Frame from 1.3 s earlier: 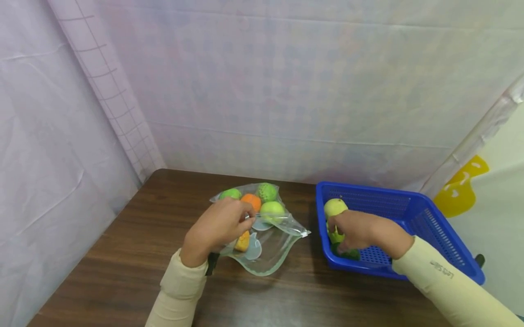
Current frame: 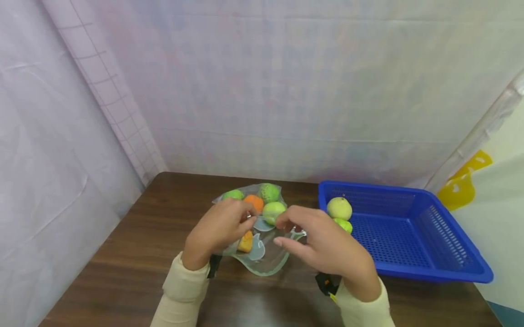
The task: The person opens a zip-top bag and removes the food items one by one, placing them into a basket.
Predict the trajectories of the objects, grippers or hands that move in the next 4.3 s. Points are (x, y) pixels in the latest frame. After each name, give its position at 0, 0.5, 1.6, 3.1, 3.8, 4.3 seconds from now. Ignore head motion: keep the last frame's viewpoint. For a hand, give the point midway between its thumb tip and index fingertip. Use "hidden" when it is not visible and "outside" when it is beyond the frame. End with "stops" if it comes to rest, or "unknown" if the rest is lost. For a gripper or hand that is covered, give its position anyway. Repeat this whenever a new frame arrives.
right hand: (273, 234) (249, 242) (232, 243) (250, 237) (254, 233) (253, 238)

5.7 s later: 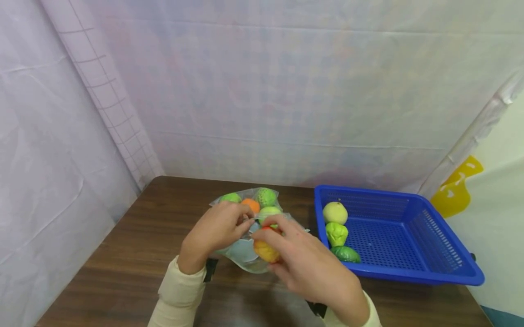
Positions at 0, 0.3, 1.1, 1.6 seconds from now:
red and yellow peach: (268, 246) (273, 245) (316, 211) (337, 207)
right hand: (258, 253) (264, 250) (307, 218) (331, 212)

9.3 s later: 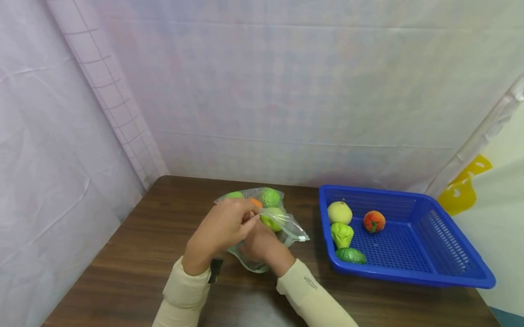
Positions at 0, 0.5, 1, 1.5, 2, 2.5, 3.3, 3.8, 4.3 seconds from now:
smooth green avocado: hidden hidden hidden hidden (248, 239) (255, 240) (268, 254) (297, 230) (320, 217)
right hand: (239, 234) (238, 227) (243, 235) (242, 236) (245, 238) (250, 237) (259, 253) (288, 229) (314, 218)

